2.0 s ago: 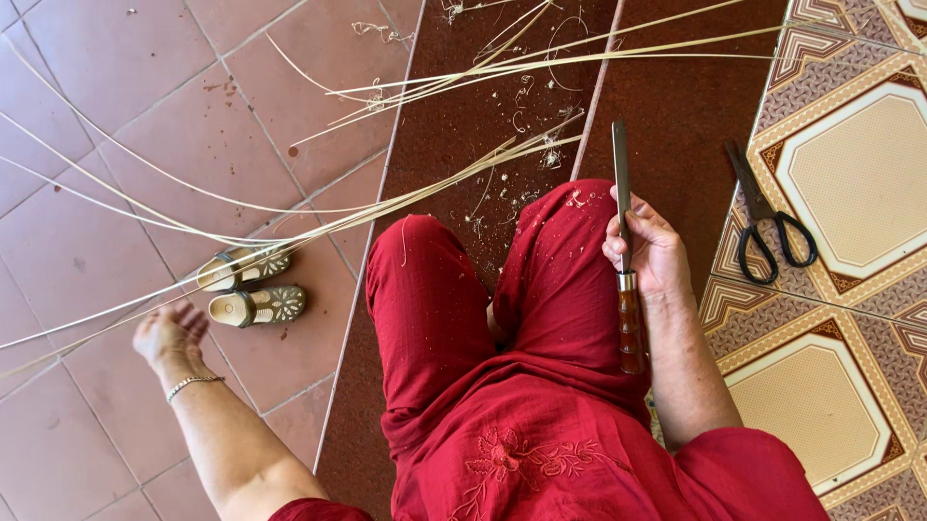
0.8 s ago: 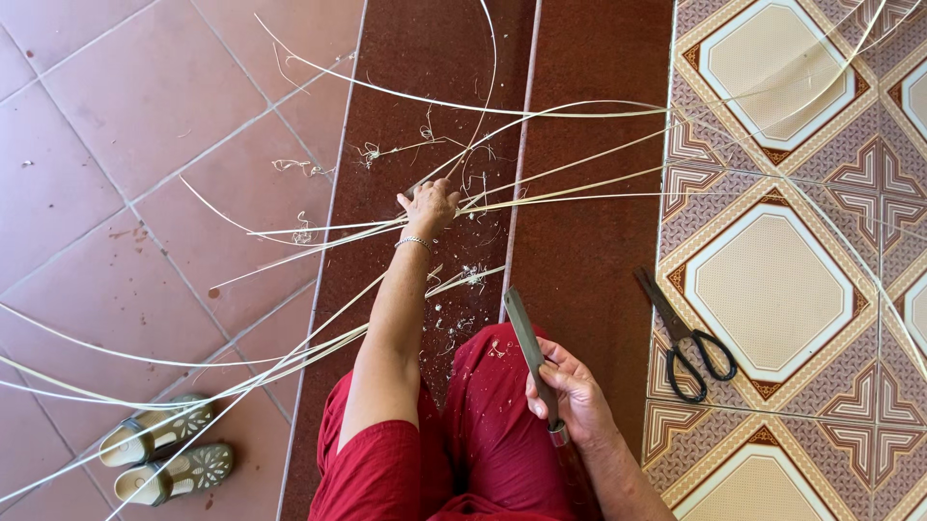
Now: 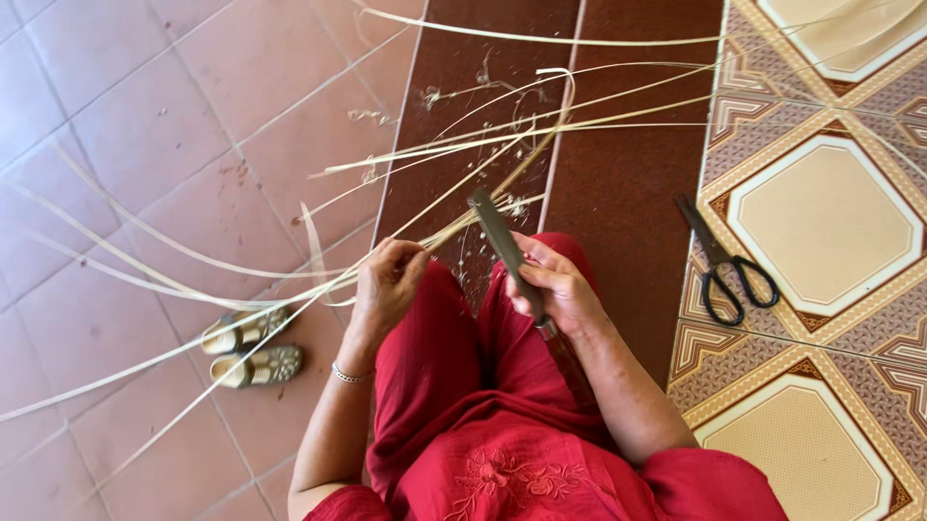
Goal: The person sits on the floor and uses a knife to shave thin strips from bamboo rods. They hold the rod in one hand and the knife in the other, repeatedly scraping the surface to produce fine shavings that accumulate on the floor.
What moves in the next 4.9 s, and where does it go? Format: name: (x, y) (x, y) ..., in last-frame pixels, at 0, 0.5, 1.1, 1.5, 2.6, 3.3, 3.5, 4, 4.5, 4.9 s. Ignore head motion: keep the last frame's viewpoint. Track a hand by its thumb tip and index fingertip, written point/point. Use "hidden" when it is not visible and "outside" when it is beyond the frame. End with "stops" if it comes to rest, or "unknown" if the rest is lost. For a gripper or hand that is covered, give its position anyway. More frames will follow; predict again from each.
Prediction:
wooden-handled knife: (530, 297) (468, 341) (478, 336) (490, 319) (491, 350) (515, 333) (528, 323) (549, 303) (498, 348) (525, 325)
wide flat bamboo strip: (507, 181) (475, 265) (478, 273) (428, 324) (422, 376) (399, 406) (393, 412) (366, 421) (370, 436) (365, 438)
left hand: (423, 253)/(422, 251) (395, 349)/(391, 346) (337, 422)/(333, 419) (288, 454)/(286, 450) (428, 356)/(427, 350) (401, 379)/(399, 372) (395, 385)/(391, 379) (369, 389)/(368, 380) (439, 357)/(438, 347) (418, 371)/(417, 363)
right hand: (524, 267)/(502, 234) (455, 318)/(444, 297) (466, 306)/(458, 289) (484, 286)/(475, 267) (482, 329)/(475, 306) (510, 312)/(503, 285) (520, 301)/(515, 276) (548, 280)/(548, 257) (491, 325)/(486, 303) (523, 301)/(517, 279)

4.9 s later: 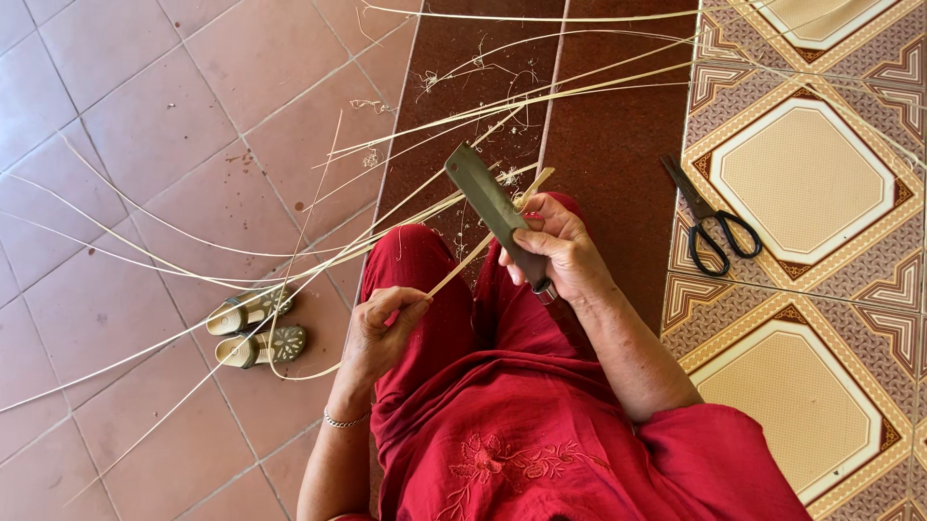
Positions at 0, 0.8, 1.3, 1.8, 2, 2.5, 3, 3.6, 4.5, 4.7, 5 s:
wooden-handled knife: (524, 253) (587, 213) (496, 292) (486, 305) (488, 303) (516, 262) (531, 259) (565, 241) (540, 285) (546, 287) (548, 299)
wide flat bamboo strip: (380, 336) (351, 346) (374, 330) (381, 342) (372, 351) (371, 344) (368, 350) (324, 341) (297, 225) (376, 130) outside
left hand: (424, 306)/(424, 300) (408, 296)/(409, 291) (435, 283)/(436, 278) (441, 288)/(448, 281) (440, 287)/(453, 283) (432, 284)/(444, 293) (434, 289)/(445, 295) (423, 282)/(422, 271) (334, 240)/(346, 220) (413, 237)/(425, 224) (419, 236)/(429, 223)
right hand: (522, 230)/(516, 210) (587, 175)/(580, 163) (486, 275)/(466, 238) (475, 292)/(455, 263) (479, 285)/(461, 260) (515, 247)/(500, 215) (528, 234)/(517, 204) (570, 210)/(563, 183) (531, 234)/(514, 219) (542, 238)/(521, 219) (553, 261)/(532, 239)

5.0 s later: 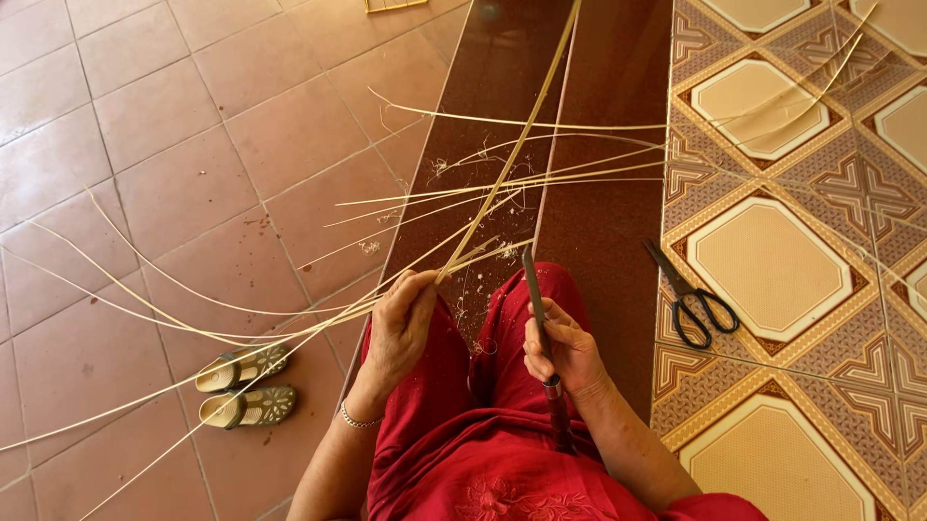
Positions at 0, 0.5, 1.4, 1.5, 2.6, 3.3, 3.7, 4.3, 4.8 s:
wooden-handled knife: (545, 355) (478, 351) (477, 337) (476, 336) (450, 378) (463, 335) (462, 335) (474, 333) (481, 320)
wide flat bamboo strip: (536, 109) (568, 163) (511, 210) (507, 208) (487, 211) (499, 221) (511, 209) (505, 216) (519, 214)
left hand: (431, 291)/(441, 280) (436, 328)/(436, 319) (368, 407)/(372, 408) (358, 420)/(361, 421) (401, 378)/(400, 377) (343, 429)/(344, 430) (335, 425)/(341, 415) (385, 385)/(385, 387) (337, 421)/(337, 422)
right hand: (549, 319)/(530, 299) (467, 324)/(454, 311) (466, 311)/(458, 301) (466, 307)/(457, 296) (431, 351)/(426, 340) (453, 311)/(443, 299) (450, 309)/(446, 303) (465, 307)/(460, 294) (476, 295)/(468, 282)

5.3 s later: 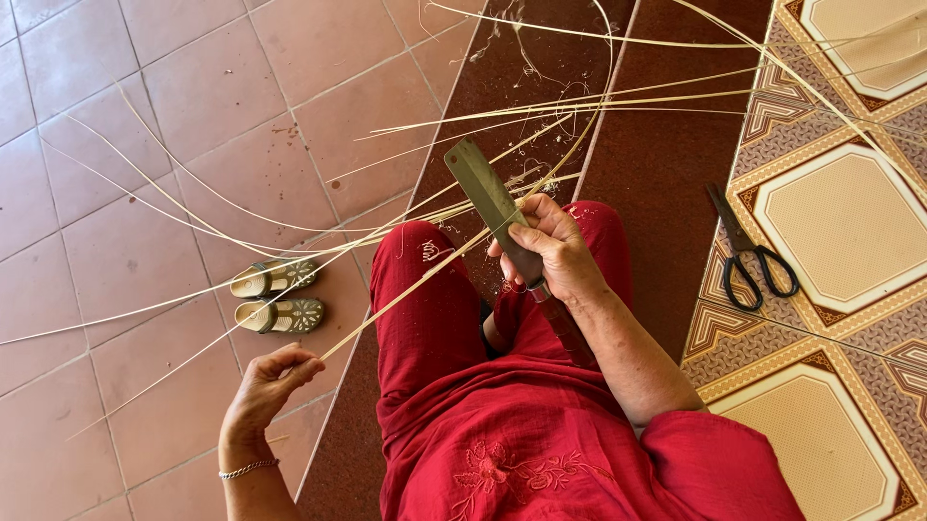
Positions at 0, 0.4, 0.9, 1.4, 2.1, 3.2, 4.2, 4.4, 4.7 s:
wooden-handled knife: (520, 253) (527, 247) (497, 275) (513, 257) (520, 244) (517, 238) (524, 261) (503, 286) (502, 283)
wide flat bamboo strip: (572, 151) (562, 158) (530, 176) (509, 204) (486, 230) (346, 322) (413, 229) (475, 207) (512, 212)
left hand: (323, 363)/(325, 362) (310, 369)/(314, 366) (431, 310)/(427, 296) (390, 310)/(390, 309) (336, 351)/(334, 330) (298, 373)/(300, 361) (375, 283)/(372, 278) (421, 256)/(419, 251) (460, 259)/(466, 252)
right hand: (514, 226)/(511, 213) (523, 219)/(519, 204) (490, 246)/(488, 232) (510, 228)/(504, 213) (518, 214)/(513, 197) (514, 205)/(509, 192) (524, 236)/(501, 208) (494, 261)/(470, 225) (491, 259)/(474, 232)

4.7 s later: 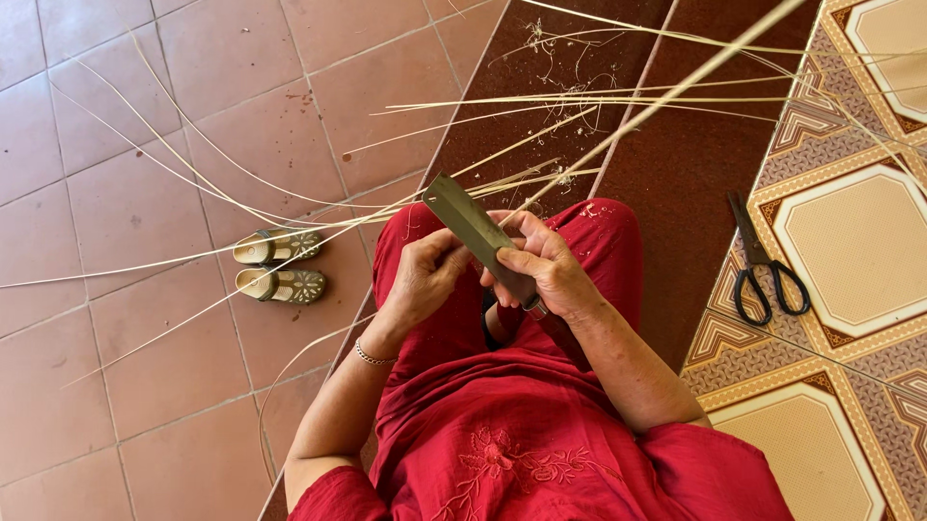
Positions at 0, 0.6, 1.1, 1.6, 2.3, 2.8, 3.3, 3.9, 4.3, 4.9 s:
wooden-handled knife: (511, 275) (510, 281) (524, 272) (562, 243) (611, 218) (650, 195) (568, 246) (790, 111) (640, 208) (538, 344)
wide flat bamboo strip: (529, 203) (529, 215) (530, 220) (485, 255) (421, 288) (362, 272) (592, 166) (527, 194) (510, 212) (571, 250)
left hand: (470, 247)/(477, 239) (479, 256)/(484, 247) (473, 268)/(475, 263) (437, 295)/(436, 288) (373, 323)/(374, 315) (345, 299)/(347, 290) (496, 238)/(495, 225) (376, 280)/(370, 271) (461, 272)/(465, 274) (497, 312)/(503, 327)
right hand: (503, 249)/(487, 219) (504, 253)/(496, 245) (521, 245)/(515, 236) (562, 215)/(557, 201) (615, 181)/(610, 166) (663, 158)/(649, 144) (561, 216)/(538, 193) (819, 66)/(823, 32) (646, 176)/(635, 141) (523, 318)/(511, 305)

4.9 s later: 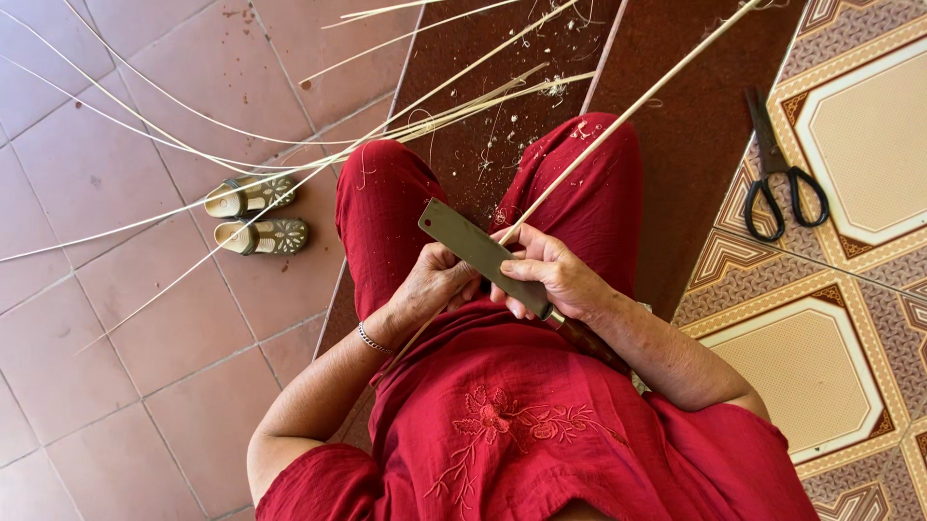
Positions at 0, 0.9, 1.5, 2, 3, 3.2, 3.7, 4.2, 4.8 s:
wooden-handled knife: (526, 289) (534, 269) (608, 208) (544, 273) (519, 293) (527, 282) (545, 256) (569, 221) (635, 181)
wide flat bamboo strip: (558, 181) (535, 203) (513, 252) (496, 262) (496, 248) (501, 238) (488, 257) (480, 264) (481, 261)
left hand: (480, 257)/(489, 271) (463, 288)/(466, 291) (440, 320)/(446, 328) (484, 277)/(488, 279) (477, 278)/(483, 272) (477, 276)/(483, 264) (459, 294)/(467, 284) (434, 315)/(442, 302) (421, 317)/(426, 305)
right hand: (508, 263)/(494, 249) (523, 236)/(517, 230) (604, 176)/(598, 169) (527, 244)/(512, 235) (503, 266)/(490, 258) (512, 256)/(503, 248) (536, 226)/(529, 217) (569, 191)/(564, 179) (635, 137)/(625, 123)

